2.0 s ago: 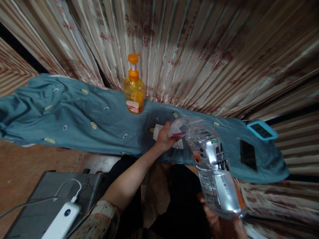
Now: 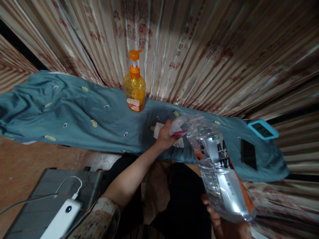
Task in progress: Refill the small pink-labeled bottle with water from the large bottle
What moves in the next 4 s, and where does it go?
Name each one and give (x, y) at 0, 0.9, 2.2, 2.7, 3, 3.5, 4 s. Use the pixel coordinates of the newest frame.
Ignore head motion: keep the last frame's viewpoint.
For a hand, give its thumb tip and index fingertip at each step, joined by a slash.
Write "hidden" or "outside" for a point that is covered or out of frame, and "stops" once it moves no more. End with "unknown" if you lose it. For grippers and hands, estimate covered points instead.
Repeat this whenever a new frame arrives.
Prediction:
right hand: (242, 204)/(228, 181) (244, 221)/(227, 184) (242, 216)/(221, 191) (242, 217)/(224, 185) (240, 216)/(227, 183) (242, 219)/(225, 184) (242, 215)/(224, 189)

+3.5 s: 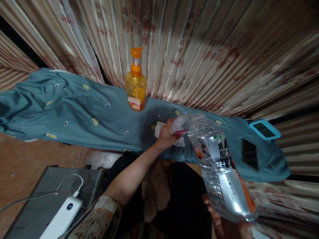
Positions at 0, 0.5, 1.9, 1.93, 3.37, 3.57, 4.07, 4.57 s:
right hand: (244, 219)/(227, 184) (243, 215)/(225, 188) (240, 213)/(223, 185) (240, 214)/(223, 186) unknown

